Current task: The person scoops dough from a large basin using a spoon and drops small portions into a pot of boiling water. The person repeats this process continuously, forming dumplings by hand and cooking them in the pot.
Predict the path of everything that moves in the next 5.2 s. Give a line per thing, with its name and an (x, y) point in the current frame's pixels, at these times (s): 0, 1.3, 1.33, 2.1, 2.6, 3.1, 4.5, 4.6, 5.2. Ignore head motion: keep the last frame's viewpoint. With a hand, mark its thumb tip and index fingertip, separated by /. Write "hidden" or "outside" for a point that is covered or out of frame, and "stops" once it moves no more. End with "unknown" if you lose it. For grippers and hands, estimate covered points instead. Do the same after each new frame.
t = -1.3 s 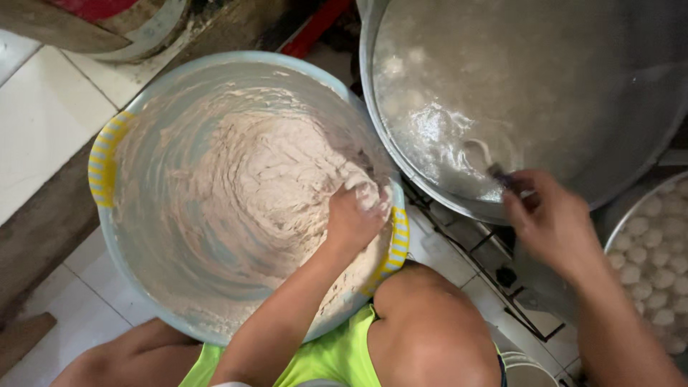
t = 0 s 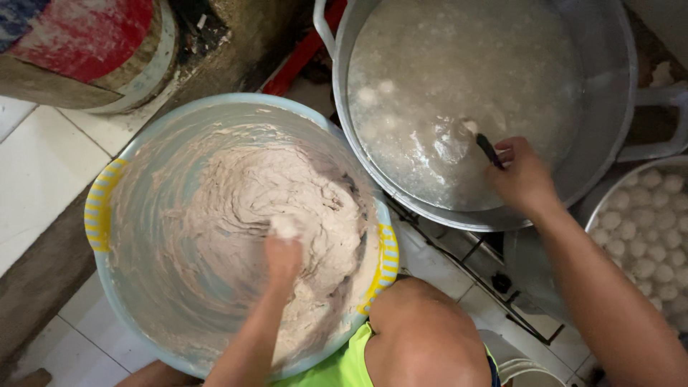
small spoon with black handle: (483, 143) (457, 176) (467, 172) (484, 166) (484, 169) (401, 224) (471, 170) (422, 209) (394, 226)
mass of pale pink dough: (285, 215) (286, 220) (288, 220) (292, 220) (293, 215) (280, 220) (265, 212) (276, 211) (275, 209)
left hand: (299, 229)/(287, 222) (297, 202)/(277, 202) (284, 199)/(258, 200) (261, 163)/(253, 157) (318, 278)/(315, 277) (378, 225)/(366, 216) (369, 213)/(361, 216) (379, 219)/(367, 218) (346, 235)/(329, 227)
right hand: (490, 168)/(501, 145) (474, 206)/(465, 179) (481, 199)/(474, 172) (498, 190)/(502, 167) (501, 191)/(503, 171) (432, 247)/(421, 223) (487, 201)/(487, 183) (455, 232)/(448, 211) (422, 244)/(407, 225)

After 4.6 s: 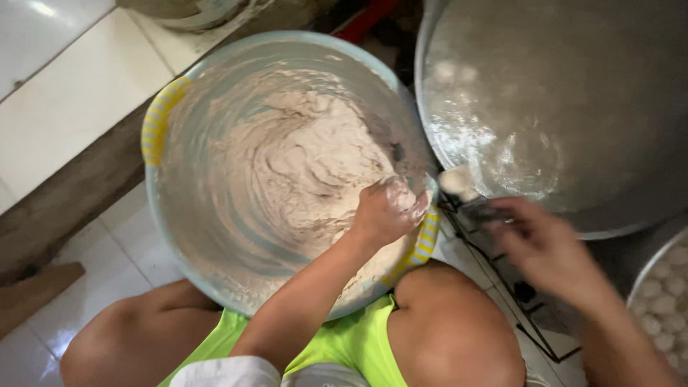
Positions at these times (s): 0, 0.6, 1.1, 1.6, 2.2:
small spoon with black handle: (471, 199) (437, 209) (545, 145) (559, 146) (434, 216)
left hand: (423, 199)/(410, 195) (381, 208)/(366, 196) (357, 230)/(354, 220) (412, 197)/(408, 195) (417, 206)/(409, 189)
right hand: (501, 230)/(498, 208) (463, 234)/(451, 212) (547, 174)/(565, 150) (562, 185)/(563, 172) (462, 243)/(449, 221)

